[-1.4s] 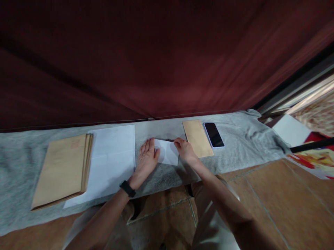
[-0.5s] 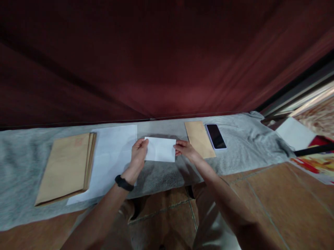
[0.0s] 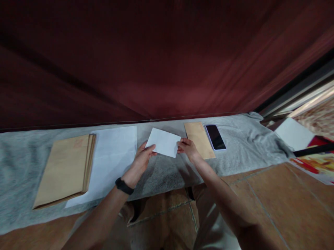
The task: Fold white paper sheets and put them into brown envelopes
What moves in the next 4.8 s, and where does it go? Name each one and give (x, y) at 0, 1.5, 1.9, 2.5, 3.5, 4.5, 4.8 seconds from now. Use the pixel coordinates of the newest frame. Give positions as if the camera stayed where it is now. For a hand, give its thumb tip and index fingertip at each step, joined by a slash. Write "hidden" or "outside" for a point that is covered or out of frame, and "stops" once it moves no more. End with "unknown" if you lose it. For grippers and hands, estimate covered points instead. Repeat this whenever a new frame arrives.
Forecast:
folded white paper sheet: (163, 142) (166, 155) (163, 149) (164, 142) (163, 139) (167, 147) (167, 147)
left hand: (157, 146)/(154, 143) (159, 146)/(156, 146) (154, 142)/(152, 145) (159, 147)/(156, 144) (158, 144)/(157, 142) (164, 150)/(165, 142) (170, 152)/(167, 141)
right hand: (175, 142)/(179, 144) (175, 143)/(175, 145) (172, 149)/(171, 148) (176, 143)/(175, 140) (172, 145)/(169, 145) (176, 149)/(175, 146) (177, 148)/(176, 145)

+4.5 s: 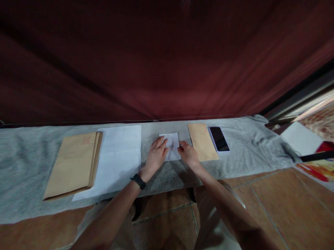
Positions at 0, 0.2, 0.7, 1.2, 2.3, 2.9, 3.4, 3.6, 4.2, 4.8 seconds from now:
folded white paper sheet: (170, 147) (170, 146) (169, 144) (169, 146) (170, 146) (180, 156) stops
left hand: (168, 149)/(169, 141) (173, 151)/(170, 141) (167, 151)/(168, 140) (165, 150)/(164, 138) (165, 144)/(164, 139) (185, 167)/(188, 163) (178, 175)/(181, 174) (175, 176)/(179, 174) (158, 166)/(157, 155) (171, 165)/(170, 152)
right hand: (180, 148)/(178, 146) (180, 148)/(179, 145) (168, 150)/(170, 141) (172, 150)/(175, 140) (176, 144)/(176, 139) (190, 138)/(185, 136) (171, 152)/(169, 145) (169, 155)/(168, 145) (170, 154)/(169, 144) (173, 159)/(172, 148)

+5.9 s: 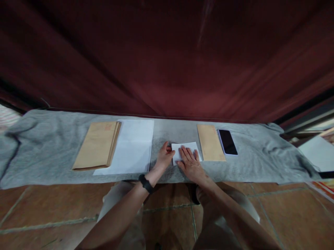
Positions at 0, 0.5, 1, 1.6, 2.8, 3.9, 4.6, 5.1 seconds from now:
left hand: (173, 152)/(170, 142) (167, 148)/(167, 137) (183, 160)/(179, 147) (180, 159)/(179, 147) (177, 161)/(178, 151) (172, 145)/(173, 143) (174, 150)/(172, 140) unknown
right hand: (178, 162)/(179, 150) (177, 158)/(176, 147) (184, 158)/(183, 148) (180, 155)/(178, 145) (190, 162)/(184, 151) (184, 152)/(181, 143) (180, 156)/(181, 146) (182, 155)/(185, 145)

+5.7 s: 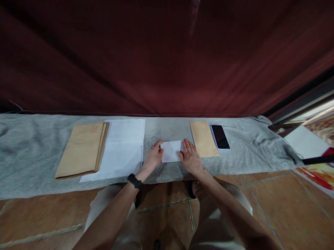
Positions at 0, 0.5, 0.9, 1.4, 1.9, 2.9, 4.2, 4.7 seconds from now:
brown envelope: (81, 149) (81, 149) (78, 150) (74, 150) (99, 147) (148, 143) (152, 150) (153, 149)
left hand: (161, 150)/(164, 143) (161, 150)/(161, 145) (104, 143)/(84, 138) (72, 162)/(54, 157) unknown
right hand: (178, 153)/(183, 142) (171, 157)/(170, 147) (171, 158)/(170, 147) (171, 157)/(170, 147) (171, 154)/(170, 146) (172, 147)/(168, 146) (174, 150)/(171, 149) (179, 149)/(177, 149)

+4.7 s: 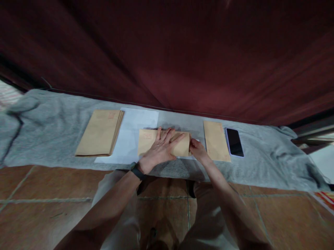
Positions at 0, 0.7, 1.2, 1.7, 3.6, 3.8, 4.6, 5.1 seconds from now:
brown envelope: (164, 143) (168, 144) (172, 143) (169, 141) (165, 145) stops
left hand: (176, 157)/(183, 135) (176, 153)/(191, 138) (175, 151)/(187, 135) (174, 145)/(188, 134) (168, 156)/(176, 134) stops
right hand: (189, 147)/(187, 147) (184, 143)/(184, 139) (190, 141)/(191, 138) (194, 143)/(192, 140) (182, 152)/(179, 146) (183, 153)/(179, 147) (186, 149)/(182, 142) (185, 151)/(181, 142)

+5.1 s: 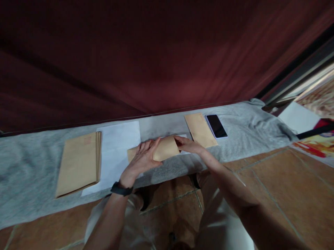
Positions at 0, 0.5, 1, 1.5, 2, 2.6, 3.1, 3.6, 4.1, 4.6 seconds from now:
folded white paper sheet: (183, 151) (183, 151) (183, 151) (177, 147) (179, 145) (179, 139) (185, 130) (182, 139) stops
brown envelope: (154, 151) (154, 151) (152, 149) (147, 150) (147, 150) (147, 149) (142, 148) (142, 150) (144, 149) (146, 148)
left hand: (160, 163)/(160, 138) (161, 163)/(162, 138) (160, 158)/(158, 135) (156, 158)/(153, 134) (156, 158)/(154, 135) (157, 158)/(154, 135) (152, 157)/(151, 135) (153, 159)/(151, 135) (154, 158)/(154, 136) (157, 157)/(155, 135)
right hand: (174, 151)/(168, 143) (175, 153)/(169, 150) (179, 138)/(176, 138) (178, 143)/(177, 134) (182, 138)/(182, 137) (183, 140)/(182, 137) (191, 132)/(191, 130) (186, 136)/(188, 135) (187, 139)/(187, 136) (190, 132)/(192, 135)

